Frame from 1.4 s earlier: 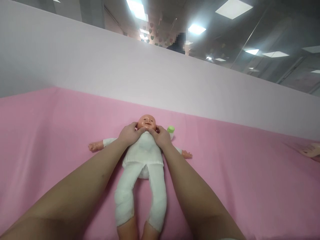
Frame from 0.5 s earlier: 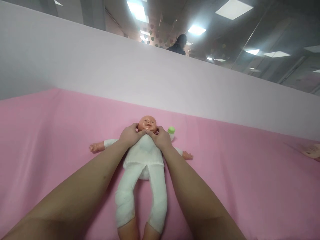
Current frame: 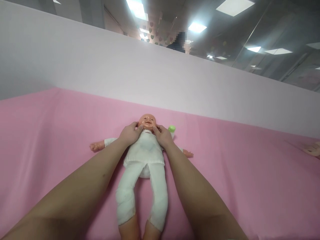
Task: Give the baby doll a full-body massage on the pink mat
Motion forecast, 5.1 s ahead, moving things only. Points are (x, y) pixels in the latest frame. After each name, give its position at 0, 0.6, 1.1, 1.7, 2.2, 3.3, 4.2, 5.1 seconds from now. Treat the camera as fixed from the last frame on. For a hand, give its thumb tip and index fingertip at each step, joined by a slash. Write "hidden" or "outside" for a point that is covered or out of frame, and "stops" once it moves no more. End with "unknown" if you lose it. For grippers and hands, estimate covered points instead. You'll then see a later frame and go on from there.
right hand: (153, 128)/(153, 128) (147, 131)/(155, 127) (152, 128)/(154, 124) (147, 131)/(154, 127) (154, 127)/(154, 126) (155, 127)/(155, 126) (165, 137)/(171, 125) (162, 141)/(168, 125)

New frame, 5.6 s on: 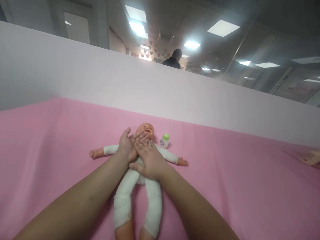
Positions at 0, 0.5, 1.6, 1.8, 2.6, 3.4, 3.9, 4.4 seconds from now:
left hand: (131, 128)/(144, 131) (134, 129)/(148, 131) (133, 129)/(147, 132) (125, 127)/(141, 129) (134, 129)/(142, 131) (135, 142)/(137, 144) (138, 143)/(139, 144) (159, 185)/(163, 186)
right hand: (129, 167)/(133, 142) (125, 173)/(134, 140) (129, 164)/(136, 141) (128, 168)/(131, 146) (131, 159)/(133, 145) (124, 205)/(117, 180) (151, 154)/(147, 144) (159, 155)/(153, 143)

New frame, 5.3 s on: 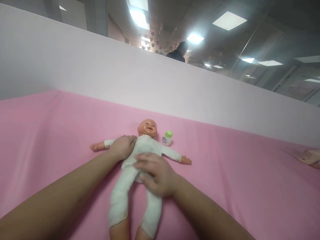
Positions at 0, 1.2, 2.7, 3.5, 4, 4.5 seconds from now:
left hand: (137, 140)/(138, 144) (159, 189)/(171, 178) (135, 141)/(137, 143) (162, 188)/(168, 173) (137, 140)/(137, 140) (135, 142)/(132, 144)
right hand: (142, 178)/(134, 165) (162, 150)/(156, 145) (150, 150)/(149, 139) (160, 153)/(155, 146) (161, 150)/(154, 143) (121, 194)/(119, 169)

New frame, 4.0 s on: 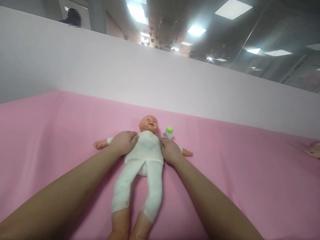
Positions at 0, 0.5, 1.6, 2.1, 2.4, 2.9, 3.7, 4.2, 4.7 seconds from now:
left hand: (139, 137)/(139, 137) (136, 139)/(134, 141) (115, 140)/(109, 132) (111, 135)/(105, 132) (107, 131)/(107, 131) (108, 132)/(106, 132) (108, 133)/(107, 131) (109, 132)/(106, 132) (106, 134)/(107, 130)
right hand: (162, 146)/(155, 140) (123, 189)/(121, 165) (180, 150)/(181, 144) (182, 152)/(184, 148) (185, 143)/(184, 142) (184, 144)/(186, 143) (184, 147)/(184, 142) (181, 143)/(183, 144) (182, 145)/(181, 143)

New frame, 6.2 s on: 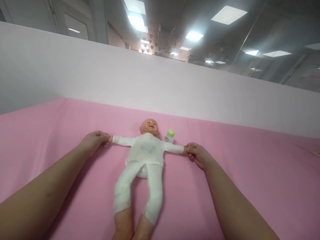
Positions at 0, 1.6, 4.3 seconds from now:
right hand: (185, 149)/(188, 148) (190, 142)/(192, 147) (188, 142)/(190, 150)

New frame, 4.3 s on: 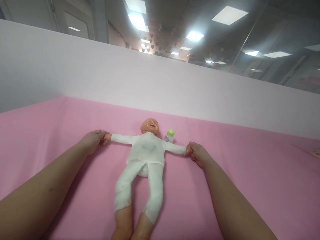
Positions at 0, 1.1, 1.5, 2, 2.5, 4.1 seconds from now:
right hand: (188, 142)/(189, 149) (174, 145)/(177, 138) (162, 161)/(151, 154) (180, 141)/(182, 137) (180, 140)/(185, 137) (178, 143)/(183, 138)

